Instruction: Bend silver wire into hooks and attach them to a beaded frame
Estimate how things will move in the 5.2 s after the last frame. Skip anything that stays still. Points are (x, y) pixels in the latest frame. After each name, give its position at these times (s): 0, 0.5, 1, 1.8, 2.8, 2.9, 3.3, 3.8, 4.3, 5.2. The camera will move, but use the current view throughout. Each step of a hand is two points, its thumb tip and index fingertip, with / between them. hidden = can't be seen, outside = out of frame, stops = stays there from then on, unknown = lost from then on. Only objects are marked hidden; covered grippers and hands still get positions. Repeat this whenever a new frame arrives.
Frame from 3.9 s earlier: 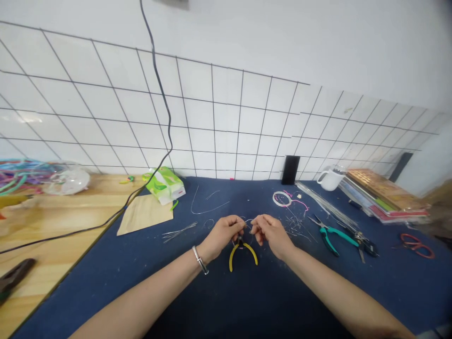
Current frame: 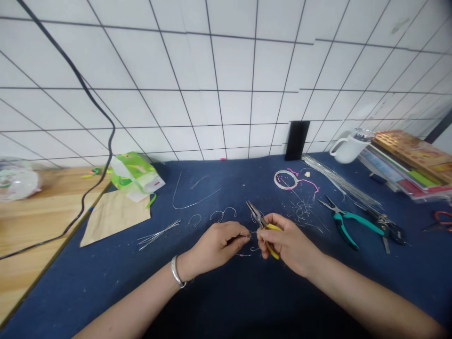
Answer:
beaded silver wire frame with hooks: (251, 241) (245, 230) (250, 234) (248, 241) (237, 237) (236, 237) (243, 238) (247, 242) (245, 247) (249, 236)
left hand: (247, 238)/(250, 241) (239, 230)/(243, 235) (243, 233)/(248, 238) (245, 236)/(245, 242) (234, 230)/(235, 235) (234, 229)/(235, 235) (240, 232)/(242, 239) (246, 230)/(247, 243) (245, 233)/(246, 240) (244, 230)/(251, 233)
right hand: (263, 233)/(266, 227) (262, 231)/(265, 221) (259, 231)/(261, 224) (265, 226)/(262, 223) (265, 239)/(261, 230) (265, 237)/(261, 228) (256, 239)/(258, 232) (256, 237)/(259, 232) (254, 239)/(257, 234) (257, 235)/(260, 229)

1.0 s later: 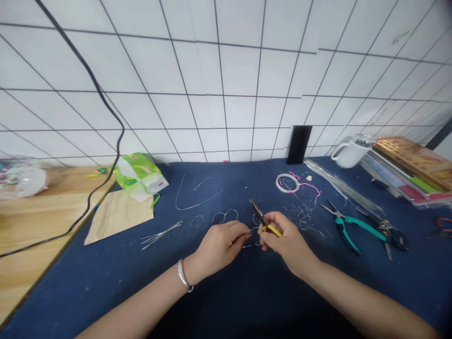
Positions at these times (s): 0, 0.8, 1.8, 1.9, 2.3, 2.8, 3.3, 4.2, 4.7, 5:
yellow-handled pliers: (267, 224) (266, 225) (268, 232) (268, 232) (261, 230) (263, 231) (260, 233) (264, 229) stops
beaded silver wire frame with hooks: (252, 236) (250, 242) (240, 238) (239, 238) (245, 240) (249, 244) (247, 248) (251, 238) stops
left hand: (246, 235)/(250, 240) (247, 238)/(248, 244) (237, 232)/(238, 237) (237, 231)/(237, 236) (243, 234)/(244, 241) (248, 232)/(249, 245) (247, 235)/(248, 242) (247, 232)/(253, 235) (245, 228)/(249, 229) (246, 230)/(251, 234)
right hand: (262, 233)/(263, 226) (268, 228)/(265, 226) (267, 241)/(263, 232) (266, 240)/(263, 231) (258, 241)/(260, 234) (259, 239)/(261, 234) (257, 241)/(259, 236) (260, 237)/(262, 231) stops

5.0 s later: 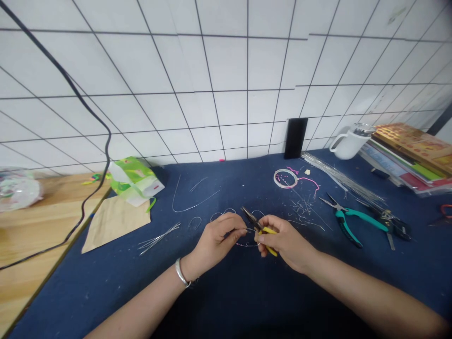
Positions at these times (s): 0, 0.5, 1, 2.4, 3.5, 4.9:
beaded silver wire frame with hooks: (249, 236) (250, 236) (250, 237) (240, 229) (238, 228) (239, 234)
left hand: (243, 230)/(248, 233) (244, 233)/(248, 233) (241, 235)/(246, 237) (233, 229)/(238, 233) (234, 226)/(235, 230) (238, 226)/(234, 223)
right hand: (257, 237)/(259, 231) (260, 235)/(262, 228) (260, 238)/(261, 227) (268, 231)/(260, 221) (268, 233)/(260, 223) (268, 235)/(259, 226)

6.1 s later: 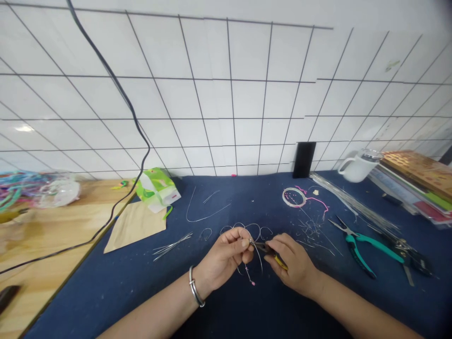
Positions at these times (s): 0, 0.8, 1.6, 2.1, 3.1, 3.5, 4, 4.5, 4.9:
yellow-handled pliers: (273, 253) (272, 252) (271, 253) (271, 253) (270, 248) (269, 245) (267, 246) (266, 249) (265, 251)
beaded silver wire frame with hooks: (251, 257) (251, 257) (252, 261) (252, 258) (251, 240) (251, 237) (251, 239) (245, 242) (250, 240)
left hand: (249, 241)/(248, 244) (249, 242)/(247, 243) (249, 245)/(249, 244) (248, 241)/(248, 242) (243, 240)/(248, 226) (238, 228)/(247, 224) (241, 230)/(245, 230) (233, 231)/(240, 235) (235, 239)/(241, 244)

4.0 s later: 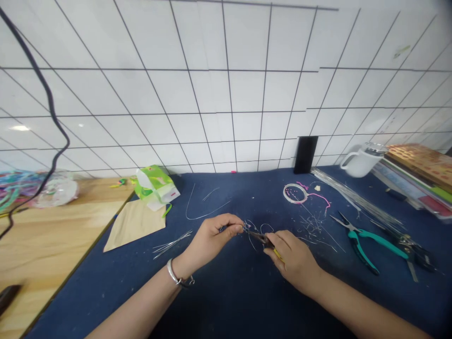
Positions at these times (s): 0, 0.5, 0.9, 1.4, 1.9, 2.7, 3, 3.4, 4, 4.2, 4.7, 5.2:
yellow-handled pliers: (268, 243) (267, 246) (266, 249) (266, 250) (267, 251) (264, 251) (262, 253) (262, 253) (262, 254) (262, 253) (261, 257) (261, 260)
beaded silver wire frame with hooks: (252, 236) (246, 240) (251, 238) (248, 243) (248, 246) (246, 247) (248, 250) (249, 255) (248, 253) (248, 255) (249, 258) (250, 263)
left hand: (241, 227)/(245, 228) (233, 229)/(240, 233) (235, 237)/(241, 243) (235, 239)/(240, 246) (234, 242)/(239, 250) (227, 245)/(241, 255) (230, 247)/(242, 257) (234, 250)/(244, 260) (231, 250)/(242, 259) (231, 251)/(241, 259) (235, 253)/(243, 263) (238, 257)/(244, 267)
right hand: (271, 250)/(267, 237) (269, 255)/(264, 239) (271, 257)/(265, 243) (272, 255)/(265, 241) (274, 256)/(266, 242) (272, 256)/(264, 243) (274, 257)/(264, 245) (275, 256)/(264, 246) (274, 259)/(264, 249) (275, 258)/(265, 247) (276, 259)/(264, 252) (273, 260)/(263, 253)

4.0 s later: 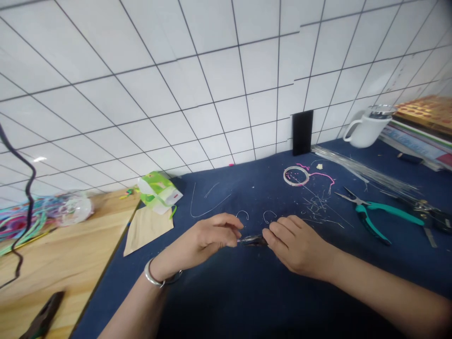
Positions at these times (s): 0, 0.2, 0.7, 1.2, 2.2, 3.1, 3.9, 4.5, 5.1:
yellow-handled pliers: (262, 240) (262, 240) (261, 244) (261, 246) (271, 230) stops
beaded silver wire frame with hooks: (246, 241) (247, 244) (248, 246) (249, 251) (247, 232) (249, 227) (245, 234) (247, 239) (248, 240)
left hand: (228, 241)/(239, 248) (228, 241)/(239, 249) (232, 243)/(241, 252) (235, 246)/(242, 255) (241, 224)/(243, 209) (245, 223)/(248, 229) (243, 220)/(247, 225) (246, 223)/(248, 230) (247, 224)/(249, 230)
right hand: (275, 244)/(264, 235) (276, 242)/(265, 234) (277, 243)/(264, 238) (274, 245)/(264, 239) (269, 238)/(264, 231) (272, 236)/(266, 225) (274, 235)/(266, 223) stops

